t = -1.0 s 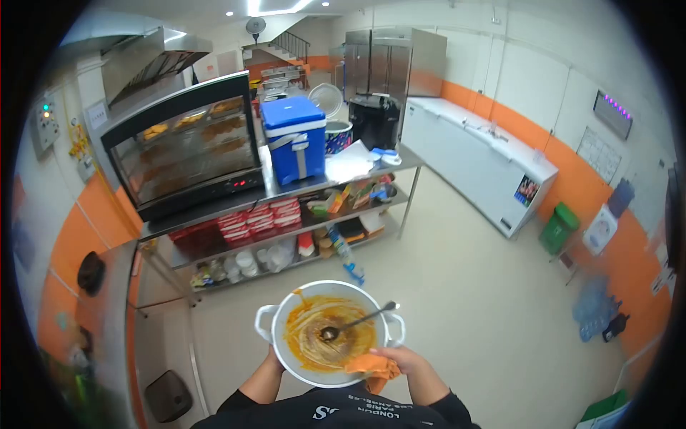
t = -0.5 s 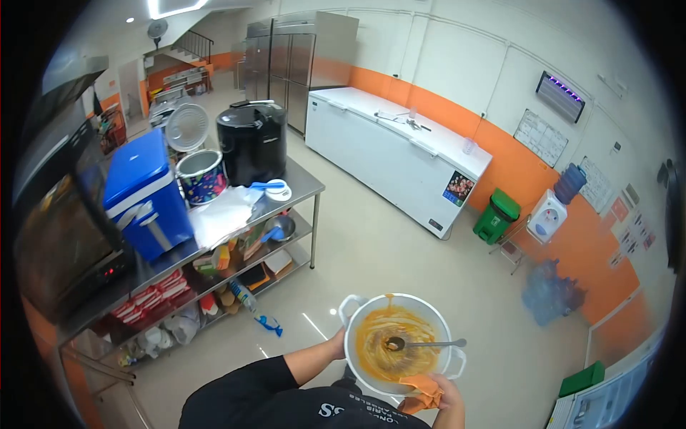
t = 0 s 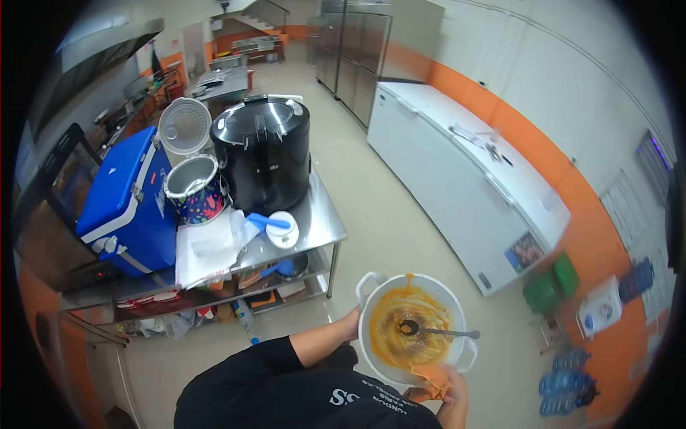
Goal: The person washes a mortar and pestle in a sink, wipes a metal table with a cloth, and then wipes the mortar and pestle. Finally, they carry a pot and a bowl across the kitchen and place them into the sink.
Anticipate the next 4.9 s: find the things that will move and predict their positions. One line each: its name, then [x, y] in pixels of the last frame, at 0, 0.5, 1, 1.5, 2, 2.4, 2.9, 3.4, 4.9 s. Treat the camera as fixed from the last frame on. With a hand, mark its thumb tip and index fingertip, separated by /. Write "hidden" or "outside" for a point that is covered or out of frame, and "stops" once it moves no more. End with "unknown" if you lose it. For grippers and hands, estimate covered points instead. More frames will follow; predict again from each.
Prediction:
white two-handled pot with sauce residue and ladle: [413, 328] [446, 189] [389, 125] [360, 89] [329, 72] [315, 62] [306, 54] [287, 49] [263, 45]
orange cloth: [430, 381] [466, 220] [416, 140] [380, 100] [349, 78] [331, 68] [319, 59] [298, 50] [270, 43]
left hand: [376, 292]/[396, 298] [418, 163]/[432, 172] [366, 117]/[372, 119] [342, 82]/[346, 85] [316, 66]/[319, 67] [304, 57]/[307, 58] [296, 51]/[299, 52] [277, 48]/[280, 49] [259, 47]/[261, 48]
right hand: [442, 366]/[433, 362] [473, 211]/[462, 215] [418, 132]/[412, 137] [380, 94]/[377, 99] [345, 74]/[342, 78] [329, 65]/[327, 68] [318, 56]/[316, 59] [297, 48]/[296, 51] [270, 41]/[269, 43]

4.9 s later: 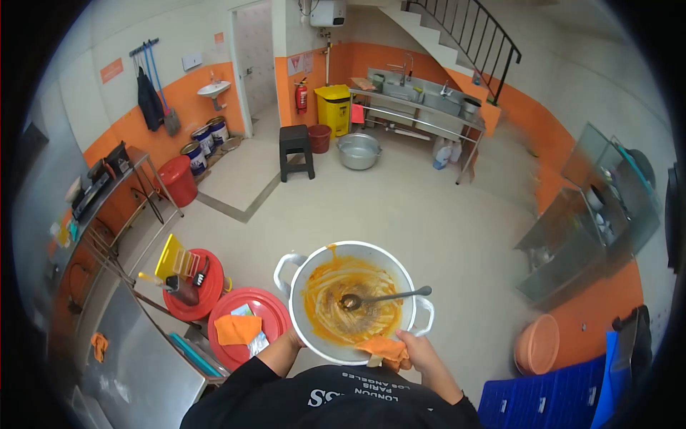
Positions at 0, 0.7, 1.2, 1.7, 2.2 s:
white two-handled pot with sauce residue and ladle: [353, 302] [396, 164] [391, 142] [375, 112] [399, 93]
stainless steel bowl: hidden [317, 161] [320, 143] [324, 121] [369, 86]
orange cloth: [386, 352] [409, 187] [401, 155] [385, 121] [406, 101]
left hand: [321, 296]/[338, 299] [300, 162]/[306, 166] [315, 141]/[315, 148] [319, 119]/[319, 125] [363, 83]/[364, 88]
right hand: [399, 328]/[393, 323] [415, 174]/[412, 178] [405, 147]/[401, 151] [389, 115]/[386, 119] [408, 96]/[406, 99]

